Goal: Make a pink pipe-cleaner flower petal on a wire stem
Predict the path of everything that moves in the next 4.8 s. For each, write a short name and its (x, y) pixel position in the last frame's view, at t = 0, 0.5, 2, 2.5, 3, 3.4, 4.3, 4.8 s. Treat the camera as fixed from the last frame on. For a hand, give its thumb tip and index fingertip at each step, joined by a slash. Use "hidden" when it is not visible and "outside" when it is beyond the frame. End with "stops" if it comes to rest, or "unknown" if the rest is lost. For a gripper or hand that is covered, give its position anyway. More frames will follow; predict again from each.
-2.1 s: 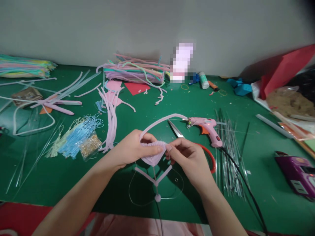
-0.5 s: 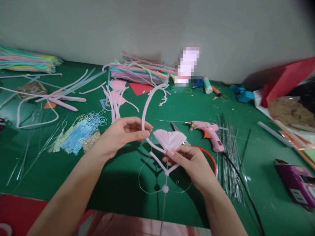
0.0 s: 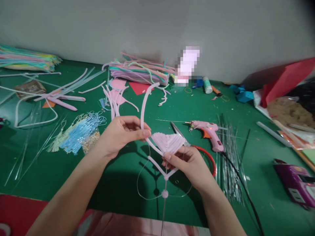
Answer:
pink pipe-cleaner petal on wire stem: (167, 147) (167, 148) (172, 146) (172, 146) (170, 145) (167, 140) (165, 144) (165, 144)
left hand: (154, 134)/(148, 131) (151, 126)/(145, 124) (167, 146)/(163, 144) (163, 136)/(158, 122) (161, 132)/(156, 120) (158, 128)/(151, 117) (171, 150)/(166, 143) (171, 152)/(165, 144)
right hand: (163, 155)/(164, 162) (163, 157)/(163, 165) (164, 148)/(166, 154) (163, 151)/(166, 158) (166, 151)/(166, 146) (179, 142)/(177, 146) (187, 138)/(179, 154) (187, 148)/(178, 154)

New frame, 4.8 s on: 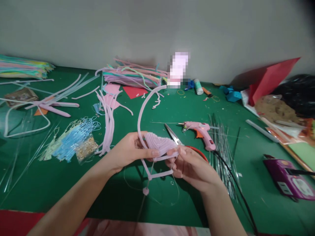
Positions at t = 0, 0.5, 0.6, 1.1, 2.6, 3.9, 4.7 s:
pink pipe-cleaner petal on wire stem: (157, 147) (159, 148) (159, 145) (155, 141) (158, 145) (155, 137) (155, 138)
pink hot glue gun: (200, 130) (200, 130) (200, 130) (200, 130) (200, 130) (207, 131) (207, 131)
left hand: (162, 154)/(158, 146) (164, 152)/(159, 137) (163, 150)/(158, 136) (159, 145)/(155, 133) (161, 147)/(159, 139) (159, 144)/(154, 130) (160, 146)/(155, 132)
right hand: (178, 149)/(170, 156) (178, 146)/(175, 153) (178, 144)/(175, 150) (195, 139)/(191, 141) (189, 142)/(190, 136) (201, 138)/(214, 147) (201, 138)/(215, 148)

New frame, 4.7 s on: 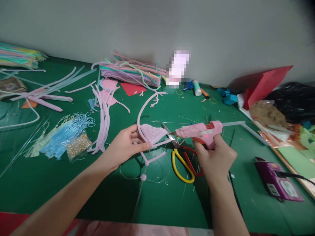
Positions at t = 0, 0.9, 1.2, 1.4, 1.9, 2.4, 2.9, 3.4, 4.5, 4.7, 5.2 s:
pink hot glue gun: (203, 132) (204, 132) (204, 132) (204, 132) (203, 132) (203, 132) (204, 134) (201, 135) (205, 134) (205, 134) (193, 130)
right hand: (197, 139)/(210, 150) (199, 139)/(212, 151) (198, 139)/(211, 150) (198, 139)/(211, 151) (197, 139)/(210, 150) (197, 140)/(209, 150) (199, 140)/(213, 154) (199, 141)/(211, 154) (200, 141)/(213, 154) (199, 141)/(213, 153) (187, 135)/(199, 133)

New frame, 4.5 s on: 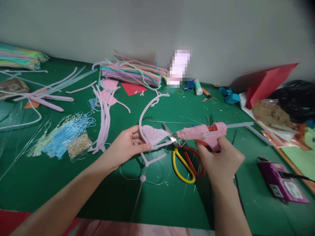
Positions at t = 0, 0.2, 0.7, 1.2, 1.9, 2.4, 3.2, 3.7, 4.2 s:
pink pipe-cleaner petal on wire stem: (152, 138) (152, 138) (154, 141) (155, 145) (157, 148) (159, 152) (160, 154) (159, 152) (159, 151)
pink hot glue gun: (206, 134) (206, 134) (194, 129) stops
left hand: (154, 149)/(152, 134) (155, 147)/(152, 133) (157, 149)/(155, 135) (159, 150)/(156, 138) (160, 156)/(157, 141) (161, 160)/(157, 146) (161, 162)/(159, 150) (160, 159)/(159, 148) (160, 158)/(158, 148)
right hand: (201, 141)/(215, 154) (200, 140)/(214, 153) (188, 135)/(200, 132) (179, 151)/(167, 151) (178, 155)/(171, 158) (178, 153)/(174, 158) (180, 151)/(177, 157) (180, 145)/(177, 149) (176, 149)/(177, 151)

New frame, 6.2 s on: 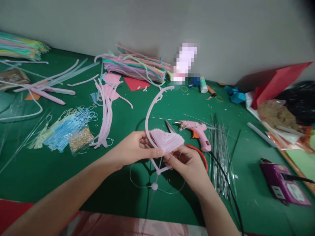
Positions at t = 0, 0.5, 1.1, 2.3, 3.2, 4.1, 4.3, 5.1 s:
left hand: (166, 155)/(163, 146) (166, 153)/(163, 152) (167, 153)/(165, 151) (166, 155)/(164, 155) (166, 156)/(164, 155) (170, 154)/(168, 153) (172, 156)/(169, 156) (170, 155)/(168, 156)
right hand: (163, 154)/(166, 160) (165, 153)/(166, 156) (164, 153)/(168, 159) (169, 148)/(169, 157) (171, 150)/(169, 153) (175, 147)/(178, 149) stops

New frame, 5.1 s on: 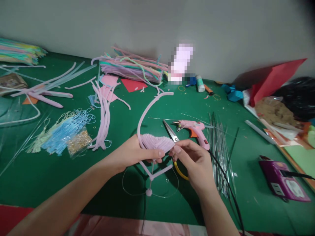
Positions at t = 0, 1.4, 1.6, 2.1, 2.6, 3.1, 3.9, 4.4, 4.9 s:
pink pipe-cleaner petal on wire stem: (157, 147) (156, 151) (155, 152) (155, 152) (156, 150) (156, 150) (159, 152) (163, 152) (164, 153)
left hand: (168, 155)/(166, 156) (167, 153)/(163, 156) (167, 154)/(165, 157) (167, 153)/(161, 158) (166, 155)/(161, 149) (166, 156)/(161, 148) (167, 156)/(160, 152) stops
right hand: (174, 147)/(173, 150) (168, 152)/(170, 153) (168, 151)/(170, 154) (166, 151)/(168, 156) (162, 152)/(168, 155) (163, 149)/(170, 156) (175, 144)/(178, 160) (179, 142)/(184, 160) (179, 145)/(183, 160)

